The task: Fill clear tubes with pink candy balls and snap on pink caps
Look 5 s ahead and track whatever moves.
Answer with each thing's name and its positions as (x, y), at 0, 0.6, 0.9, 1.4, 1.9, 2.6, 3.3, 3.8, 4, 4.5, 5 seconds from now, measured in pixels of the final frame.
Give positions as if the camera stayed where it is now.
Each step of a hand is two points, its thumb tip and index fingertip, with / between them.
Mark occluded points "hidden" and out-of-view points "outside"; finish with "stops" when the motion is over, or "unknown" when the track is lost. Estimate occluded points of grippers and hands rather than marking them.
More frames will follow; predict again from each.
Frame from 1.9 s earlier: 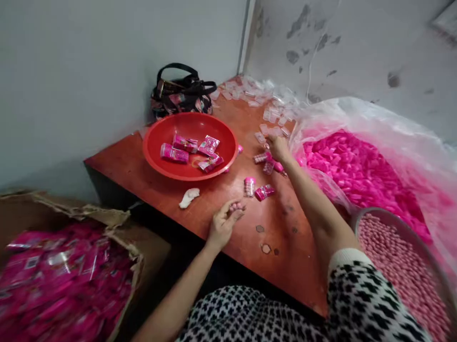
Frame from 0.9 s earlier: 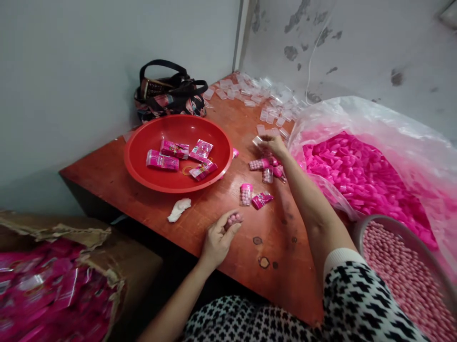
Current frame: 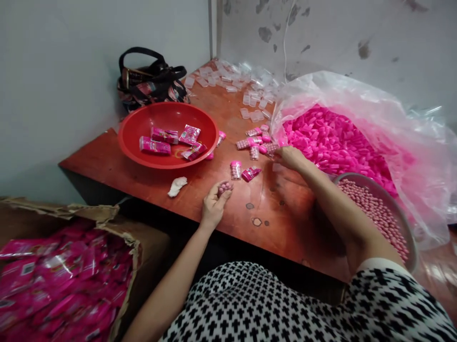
clear tube of pink candy balls: (225, 188) (232, 187) (232, 187) (233, 190) (233, 190) (233, 190) (234, 191) (236, 194) (238, 192) (260, 202) (286, 217)
clear plastic tube: (275, 155) (273, 162) (272, 165) (271, 171) stops
pink printed wrapper sleeve: (251, 174) (250, 175) (256, 180) (260, 206) (269, 205) (293, 185) stops
pink plastic cap: hidden hidden hidden hidden (250, 213) (262, 206) (238, 190) (239, 191) (240, 189) (293, 209) (293, 209)
left hand: (231, 190)/(227, 181) (237, 191)/(234, 187) (238, 192)/(233, 179) (250, 207)/(255, 203) (247, 211)/(248, 216) (246, 205)/(240, 197) (240, 196)/(240, 194) (239, 196)/(242, 193) (237, 195)/(241, 191) (264, 208)/(264, 199) (290, 223)/(292, 214)
right hand: (276, 158)/(273, 157) (258, 176)/(256, 175) (262, 186)/(262, 186) (265, 214)/(269, 213) (273, 209)/(275, 212) (262, 205)/(257, 200) (242, 192)/(237, 187) (243, 194)/(241, 191) (244, 192)/(240, 188) (324, 200)/(318, 195) (344, 212)/(341, 214)

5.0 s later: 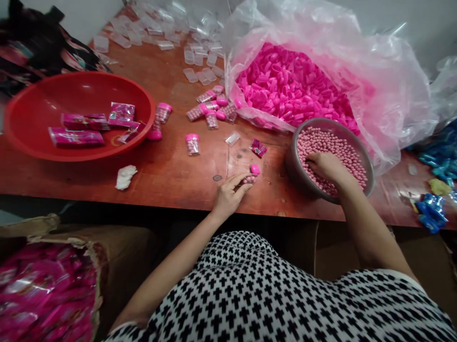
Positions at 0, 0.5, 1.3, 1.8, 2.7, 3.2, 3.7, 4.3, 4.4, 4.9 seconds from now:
clear tube of pink candy balls: (248, 180) (252, 182) (232, 176) (227, 175) (227, 178) (210, 170) (209, 175) stops
pink printed wrapper sleeve: (258, 148) (258, 148) (258, 148) (258, 148) (258, 148) (256, 148) (244, 173) (221, 197) (220, 199) (217, 203)
pink plastic cap: (255, 170) (255, 170) (251, 168) (246, 163) (229, 175) (212, 163) (209, 167) stops
left hand: (252, 184)/(253, 176) (256, 186)/(258, 177) (233, 179)/(234, 171) (229, 178)/(231, 169) (227, 180)/(232, 174) (211, 171)/(210, 163) (206, 180)/(197, 166) (212, 192)/(210, 188) (209, 194)/(206, 185) (212, 207)/(216, 213)
right hand: (308, 161)/(307, 164) (276, 172)/(272, 169) (250, 174)/(250, 163) (246, 166)/(243, 160) (231, 179)/(224, 171) (259, 147)/(259, 145) (241, 169)/(251, 171) (220, 191)/(222, 188) (218, 190)/(220, 189) (216, 190)/(222, 193)

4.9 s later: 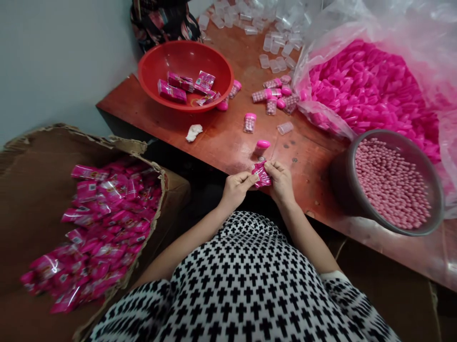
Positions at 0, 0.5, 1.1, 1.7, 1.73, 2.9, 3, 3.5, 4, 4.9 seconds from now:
clear tube of pink candy balls: (259, 150) (259, 150) (259, 150) (242, 183) (242, 184) (245, 186) (245, 186) (244, 188) (243, 188) (253, 177)
pink printed wrapper sleeve: (261, 175) (249, 177) (239, 171) (227, 161) (227, 161) (237, 159) (238, 159) (235, 162) (235, 160) (245, 172)
pink plastic cap: (263, 143) (263, 143) (263, 143) (240, 170) (241, 170) (244, 170) (245, 170) hidden hidden hidden
left hand: (259, 175)/(258, 183) (242, 165)/(244, 177) (236, 168)/(233, 174) (223, 158)/(224, 162) (224, 158)/(225, 162) (246, 169)/(245, 173) (246, 170)/(245, 174) (245, 171)/(246, 174) (248, 170)/(249, 176) (248, 174)/(244, 181)
right hand: (266, 163)/(267, 169) (256, 167)/(259, 175) (263, 155)/(269, 146) (242, 181)/(241, 177) (241, 181)/(241, 177) (243, 177)/(242, 181) (244, 177)/(242, 181) (241, 181)/(240, 184) (243, 178)/(242, 184) (252, 169)/(249, 170)

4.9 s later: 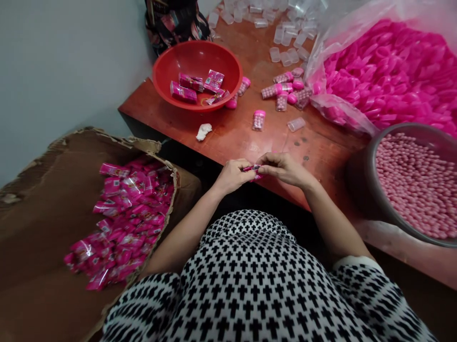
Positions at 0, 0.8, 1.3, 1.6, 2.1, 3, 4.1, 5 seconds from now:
clear tube of pink candy balls: (260, 176) (278, 161) (277, 167) (258, 181) (260, 178) (263, 178) (261, 178) (256, 177)
pink printed wrapper sleeve: (252, 170) (247, 166) (240, 161) (244, 161) (246, 156) (253, 156) (257, 162) (248, 161)
pink plastic cap: hidden (271, 156) (272, 158) (257, 169) (259, 166) hidden hidden hidden
left hand: (255, 173)/(251, 179) (245, 161)/(245, 166) (236, 154)/(236, 161) (240, 153)/(239, 162) (255, 160)/(253, 166) (263, 166)/(261, 170) (262, 167)/(261, 177) (253, 165)/(252, 173)
right hand: (259, 168)/(257, 168) (256, 166)/(262, 168) (273, 169)/(280, 168) (257, 182)/(263, 180) (258, 178)/(263, 177) (258, 178)/(265, 177) (259, 178)/(265, 179) (259, 177)/(260, 172)

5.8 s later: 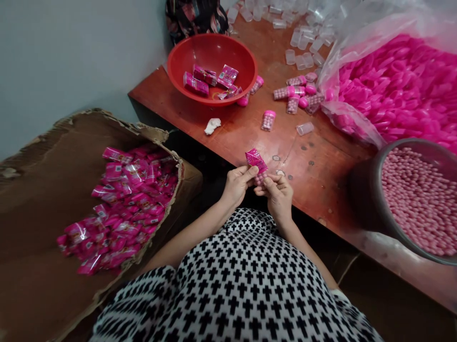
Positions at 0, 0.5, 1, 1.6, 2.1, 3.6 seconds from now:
pink printed wrapper sleeve: (256, 161) (248, 169) (249, 167) (249, 168) (252, 165) (258, 168)
left hand: (260, 168)/(259, 174) (257, 171)/(257, 181) (254, 171)/(253, 178) (250, 170)/(252, 176) (254, 178)/(257, 183) (257, 188)/(257, 191)
right hand: (265, 179)/(267, 178) (261, 178)/(262, 180) (260, 185)/(262, 183) (259, 184)/(263, 184) (263, 177)/(263, 180) (263, 181)/(260, 184)

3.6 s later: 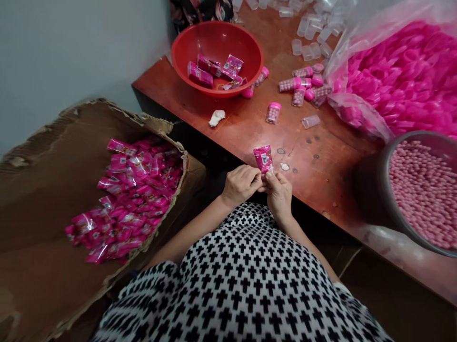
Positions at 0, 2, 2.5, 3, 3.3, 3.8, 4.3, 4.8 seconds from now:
clear plastic tube: (311, 121) (349, 116) (412, 179) (453, 186) outside (452, 173) outside outside
right hand: (269, 172)/(265, 175) (345, 130)/(352, 109) (414, 187)/(399, 186) (433, 189)/(440, 184) outside (440, 177)/(427, 175) (443, 157)/(441, 157) outside

